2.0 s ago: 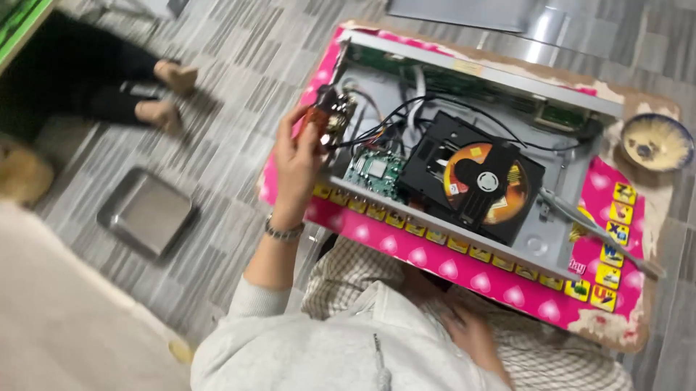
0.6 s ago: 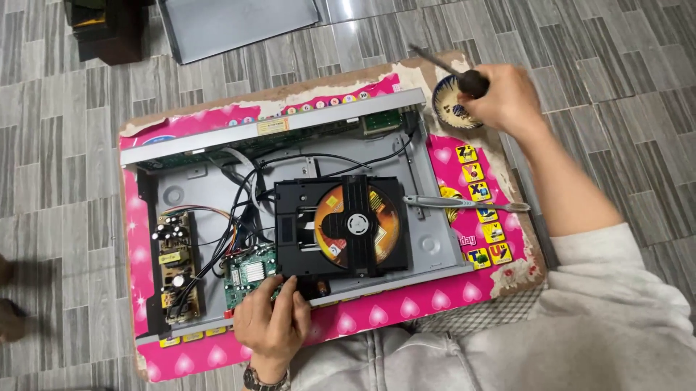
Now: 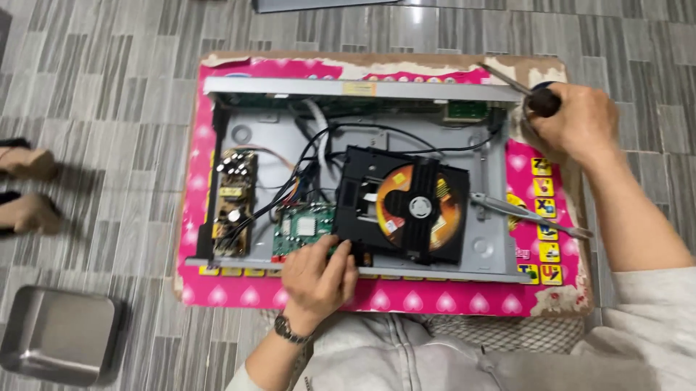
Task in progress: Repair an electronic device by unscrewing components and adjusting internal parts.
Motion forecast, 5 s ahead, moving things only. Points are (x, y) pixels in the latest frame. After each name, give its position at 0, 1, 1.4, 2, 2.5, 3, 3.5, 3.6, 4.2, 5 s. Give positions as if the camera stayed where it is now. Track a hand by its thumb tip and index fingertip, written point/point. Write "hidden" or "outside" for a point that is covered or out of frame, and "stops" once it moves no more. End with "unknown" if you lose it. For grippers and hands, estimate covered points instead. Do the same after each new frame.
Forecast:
orange and black handled screwdriver: (539, 100) (474, 322) (528, 297) (474, 316) (472, 316) (459, 305) (453, 254) (452, 246) (433, 169) (422, 163)
small metal screw: hidden hidden hidden (396, 259) (396, 256) (400, 236) (417, 165) (413, 160) (396, 109) (390, 107)
left hand: (348, 252)/(346, 239) (441, 279)/(457, 297) (423, 279)/(433, 273) (388, 256)/(408, 256) (388, 250)/(406, 252) (395, 234)/(411, 227) (411, 171)/(427, 165) (398, 168)/(417, 164) (374, 251)/(377, 233) (372, 251)/(372, 234)
right hand: (537, 116)/(545, 106) (462, 312)/(457, 293) (512, 316)/(494, 274) (489, 354)/(463, 293) (484, 352)/(458, 289) (462, 343)/(451, 274) (462, 311)/(464, 243) (460, 299)/(464, 230) (443, 213)/(449, 158) (427, 203)/(434, 149)

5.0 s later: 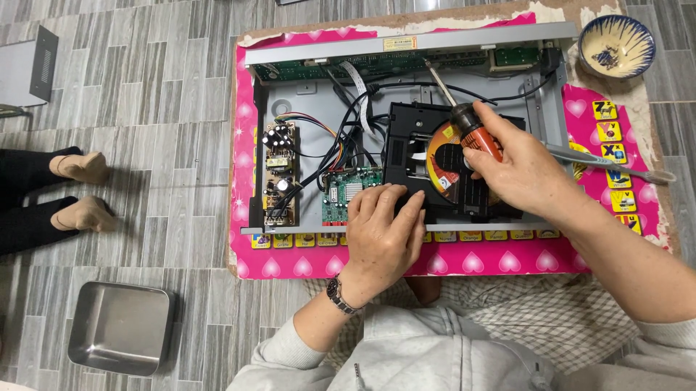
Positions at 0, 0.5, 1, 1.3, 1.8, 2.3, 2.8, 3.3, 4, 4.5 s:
orange and black handled screwdriver: (464, 117) (456, 115) (451, 106) (453, 108) (469, 98) (469, 88) stops
small metal screw: (426, 62) (423, 60) (427, 51) (434, 49) (443, 36) (443, 30) (437, 32) (430, 35) (426, 38) (424, 39)
left hand: (419, 210)/(420, 191) (427, 176)/(435, 147) (450, 95)/(436, 101) (455, 94)/(438, 99) (399, 34)/outside (408, 45)/(421, 11) (402, 42)/(414, 24) (399, 42)/(411, 24) (399, 43)/(407, 29) (398, 45)/(404, 32)
right hand: (473, 157)/(475, 102) (460, 153)/(472, 103) (455, 135)/(471, 107) (451, 137)/(475, 102) (474, 151)/(472, 118) (474, 145)/(475, 105) (473, 139)/(486, 105) (466, 136)/(495, 100) (482, 124)/(492, 102) (483, 126)/(511, 102)

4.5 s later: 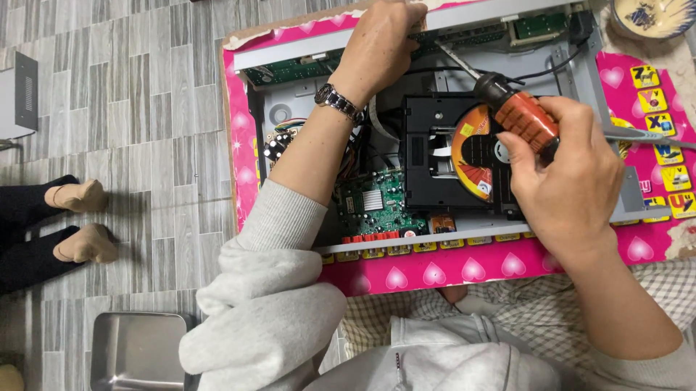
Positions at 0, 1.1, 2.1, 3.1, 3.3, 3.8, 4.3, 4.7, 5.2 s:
orange and black handled screwdriver: (493, 89) (494, 86) (492, 85) (483, 97) (479, 93) (477, 101) (484, 89) (495, 88) (498, 70)
left hand: (405, 47)/(411, 33) (405, 47)/(413, 29) (398, 51)/(413, 25) (401, 46)/(410, 31) (401, 45)/(409, 29) (401, 48)/(409, 33) (386, 59)/(419, 13) (380, 53)/(412, 10) outside
right hand: (514, 135)/(548, 108) (521, 125)/(561, 94) (503, 118)/(505, 81) (499, 121)/(512, 93) (496, 107)/(504, 94) (485, 129)/(505, 92) (499, 133)/(520, 82) (526, 102)/(509, 75) (509, 89)/(511, 81)

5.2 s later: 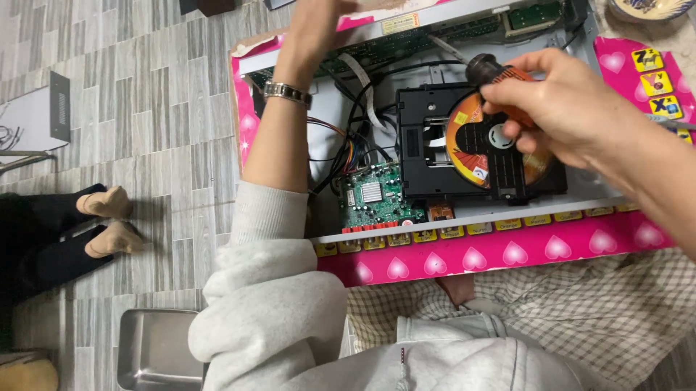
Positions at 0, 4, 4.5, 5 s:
orange and black handled screwdriver: (484, 71) hidden hidden (661, 272)
left hand: outside (351, 183)/(334, 166) (332, 189)/(317, 171) (371, 144)/(378, 139)

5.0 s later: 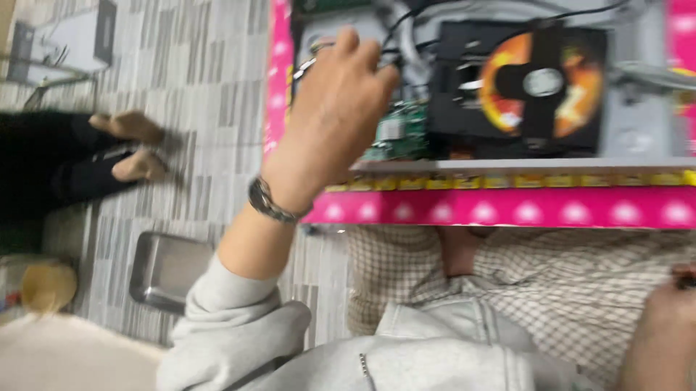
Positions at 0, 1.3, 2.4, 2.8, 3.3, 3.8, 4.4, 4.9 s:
orange and black handled screwdriver: (685, 281) outside outside outside outside outside (668, 255) (633, 262)
small metal screw: hidden hidden hidden outside outside hidden hidden (588, 297)
left hand: (375, 90)/(383, 84) outside outside outside outside outside (623, 314)/(636, 317) (573, 300)/(582, 287)
right hand: outside outside outside outside outside outside (615, 295)/(620, 256) (590, 302)/(594, 259)

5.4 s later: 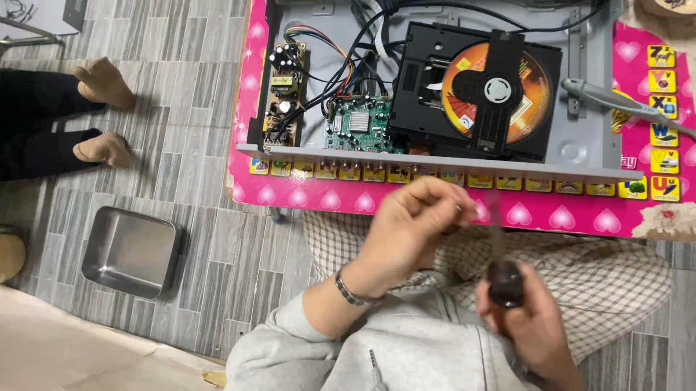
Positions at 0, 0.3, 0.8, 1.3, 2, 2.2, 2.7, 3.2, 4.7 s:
orange and black handled screwdriver: (505, 282) (492, 287) (488, 288) (478, 284) (409, 261) (394, 240) (425, 229) (485, 212) (572, 81)
small metal screw: (459, 206) (459, 208) (454, 210) (453, 189) (388, 150) (357, 127) (375, 112) (449, 97) hidden
left hand: (460, 212)/(464, 205) (452, 205)/(456, 202) (449, 209)/(452, 205) (451, 197)/(461, 193) (383, 160)/(385, 153) (353, 142)/(360, 133) (363, 127)/(376, 118) (469, 156)/(470, 83) (573, 30)/(503, 15)
right hand: (513, 304)/(494, 273) (492, 310)/(482, 286) (490, 315)/(479, 293) (492, 303)/(461, 282) (431, 306)/(415, 263) (418, 316)/(404, 257) (448, 279)/(443, 226) (500, 271)/(499, 215) (583, 125)/(586, 70)

